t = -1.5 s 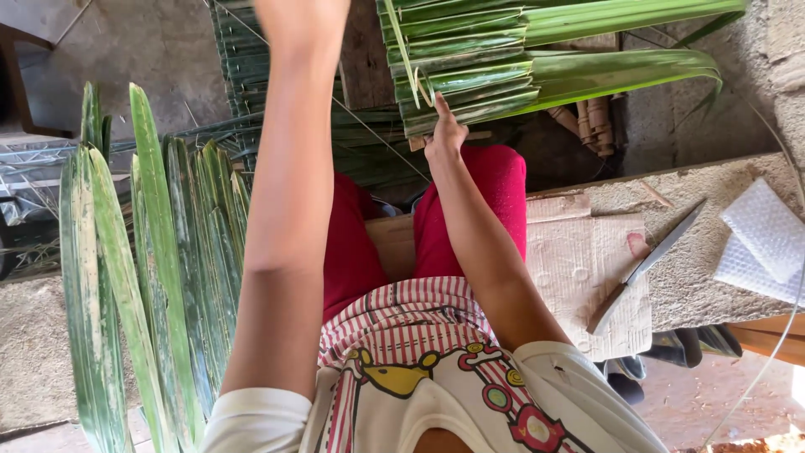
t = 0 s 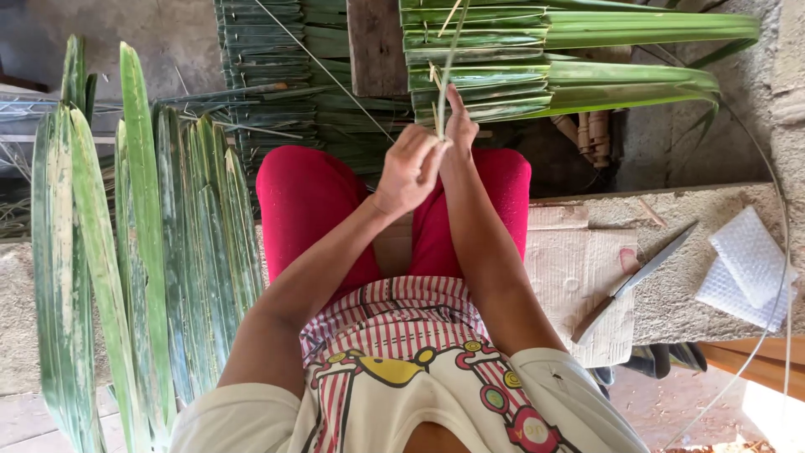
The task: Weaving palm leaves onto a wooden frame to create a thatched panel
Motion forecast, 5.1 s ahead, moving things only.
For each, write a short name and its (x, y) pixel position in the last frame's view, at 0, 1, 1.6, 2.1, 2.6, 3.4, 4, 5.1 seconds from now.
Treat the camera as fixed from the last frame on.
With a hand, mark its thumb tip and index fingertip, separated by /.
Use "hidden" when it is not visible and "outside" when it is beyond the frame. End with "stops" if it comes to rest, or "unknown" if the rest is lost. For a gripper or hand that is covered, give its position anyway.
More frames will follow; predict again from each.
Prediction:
thin pale stitching strip: (450, 57) (475, 125) (481, 124) stops
long green palm leaf: hidden hidden hidden hidden hidden (212, 255) (211, 272) (145, 182)
thatched palm leaf panel: (516, 53) (510, 63) (483, 60) stops
left hand: (446, 146)/(444, 151) (450, 213)/(460, 217) (414, 213)/(431, 191) (375, 153)/(393, 158) (375, 147)/(384, 143) (191, 265)/(187, 269) (231, 280)/(206, 288) (242, 131)/(258, 123)
right hand: (444, 90)/(451, 110) (440, 85)/(451, 103) (450, 115)/(453, 96) (456, 98)/(450, 104) (457, 120)/(447, 123) (431, 125)/(434, 127) (425, 128)/(429, 128) (426, 140)/(422, 132)

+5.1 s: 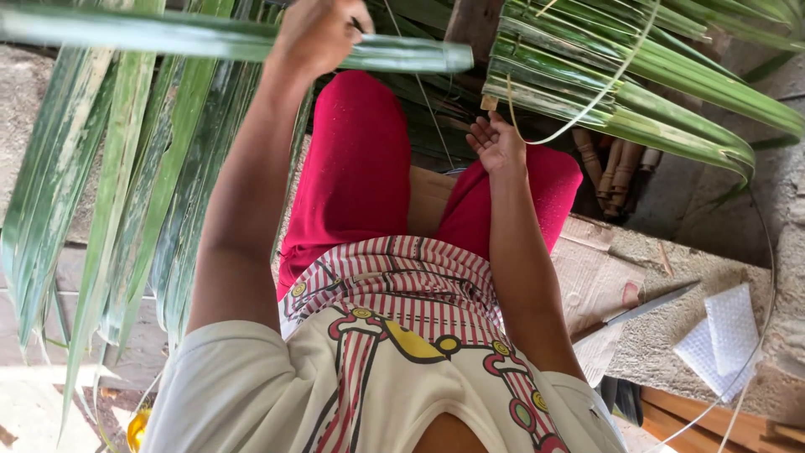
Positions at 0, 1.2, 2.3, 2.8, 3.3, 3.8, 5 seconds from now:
long green palm leaf: hidden hidden hidden hidden (170, 191) (173, 178) (343, 60)
left hand: (346, 29)/(364, 28) (267, 180)/(235, 167) (273, 181)/(253, 173) (275, 174)/(262, 166) (204, 157)/(193, 149) (196, 109)/(181, 101) (334, 64)/(345, 63)

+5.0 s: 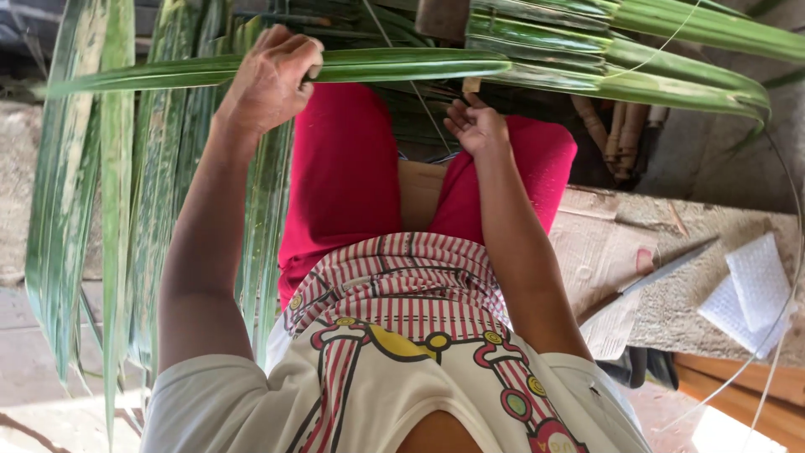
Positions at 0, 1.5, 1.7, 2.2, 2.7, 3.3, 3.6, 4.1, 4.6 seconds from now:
long green palm leaf: (302, 67) (431, 75) (431, 80) (540, 106) (571, 115) (578, 116) (577, 116) (574, 114) (577, 121)
left hand: (296, 72)/(304, 70) (447, 93)/(453, 70) (459, 93)/(450, 70) (473, 81)/(479, 93) (487, 82)/(490, 86) (491, 91)/(486, 90) (493, 89)/(484, 90) (491, 96)/(491, 99) (501, 95)/(492, 99)
right hand: (464, 112)/(466, 93) (509, 78)/(504, 89) (509, 78)/(505, 89) (506, 87)/(502, 98) (560, 71)/(540, 103) (568, 90)/(549, 121) (537, 86)/(540, 113) (524, 87)/(526, 101) (525, 87)/(521, 98)

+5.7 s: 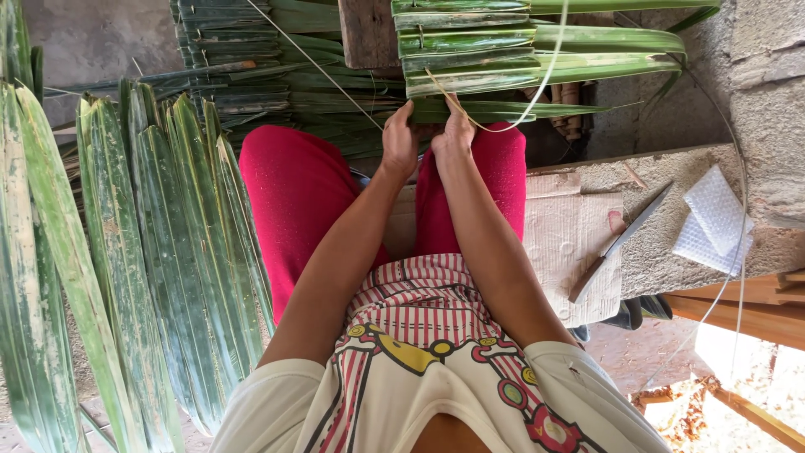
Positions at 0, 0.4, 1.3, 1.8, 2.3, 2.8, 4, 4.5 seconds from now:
left hand: (414, 99)/(413, 98) (414, 100)/(413, 105) (425, 103)/(414, 95) (422, 126)/(409, 82) (421, 125)/(410, 103) (421, 107)/(408, 81) (418, 101)/(399, 97) (411, 112)/(399, 104)
right hand: (444, 88)/(447, 99) (446, 88)/(449, 102) (450, 82)/(457, 95) (484, 94)/(475, 111) (477, 105)/(479, 110) (461, 93)/(472, 90) (461, 82)/(462, 84) (461, 82)/(458, 84)

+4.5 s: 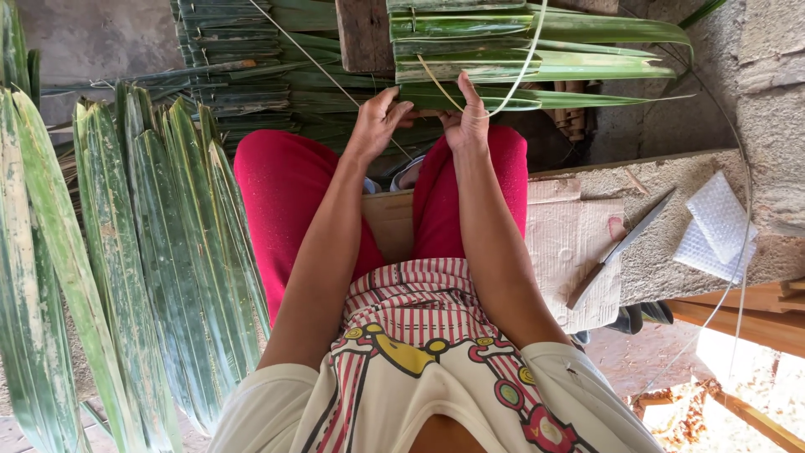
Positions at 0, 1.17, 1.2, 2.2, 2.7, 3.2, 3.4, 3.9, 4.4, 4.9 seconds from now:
thin pale stitching strip: (528, 60) (528, 60) (528, 60) (528, 60) (539, 19) (496, 14) (502, 24) (478, 33) (501, 36) (509, 43)
long green palm leaf: (506, 98) (507, 90) (508, 89) (505, 81) (497, 78) (493, 78) (497, 76) stops
thatched palm leaf panel: (506, 43) (511, 38) (512, 37) (507, 34) (511, 22) (503, 20) (509, 22) (508, 22) (509, 23) (515, 23)
left hand: (411, 104)/(399, 96) (415, 78)/(399, 56) (415, 74)/(405, 66) (411, 60)/(393, 90) outside outside (409, 30)/(399, 37) (415, 44)/(406, 49) (412, 57)/(407, 60) (380, 68)/(385, 61)
right hand: (463, 73)/(460, 75) (461, 76)/(465, 97) (461, 76)/(464, 97) (441, 57)/(449, 78) (434, 51)/(445, 69) (430, 54)/(436, 76) (432, 43)/(439, 63) (433, 44)/(433, 58) (429, 48)/(432, 65) (440, 46)/(433, 57)

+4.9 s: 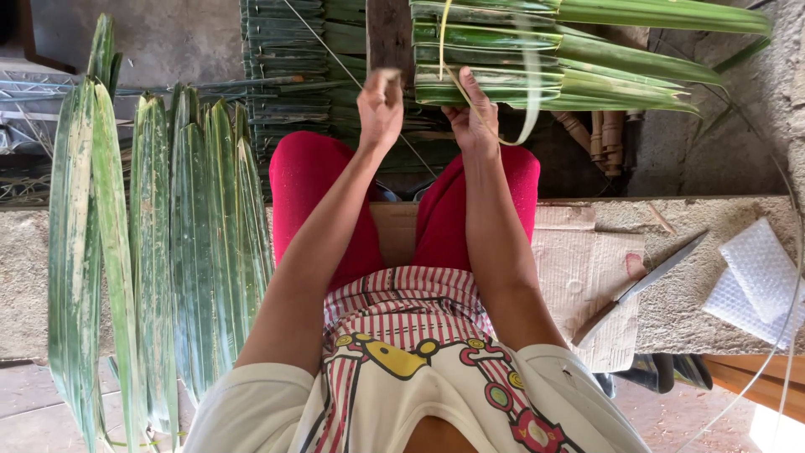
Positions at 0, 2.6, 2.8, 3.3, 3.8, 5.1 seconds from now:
thin pale stitching strip: (532, 69) hidden (334, 249) (378, 207) (388, 195) (327, 117)
long green palm leaf: (519, 98) (480, 102) (476, 103) (474, 107) (474, 107) (483, 106)
thatched palm leaf panel: (531, 48) (480, 46) (482, 49) (479, 50) (481, 52) (481, 36)
right hand: (464, 69)/(459, 79) (414, 76)/(414, 81) (406, 85)/(412, 87) (401, 91)/(405, 94) stops

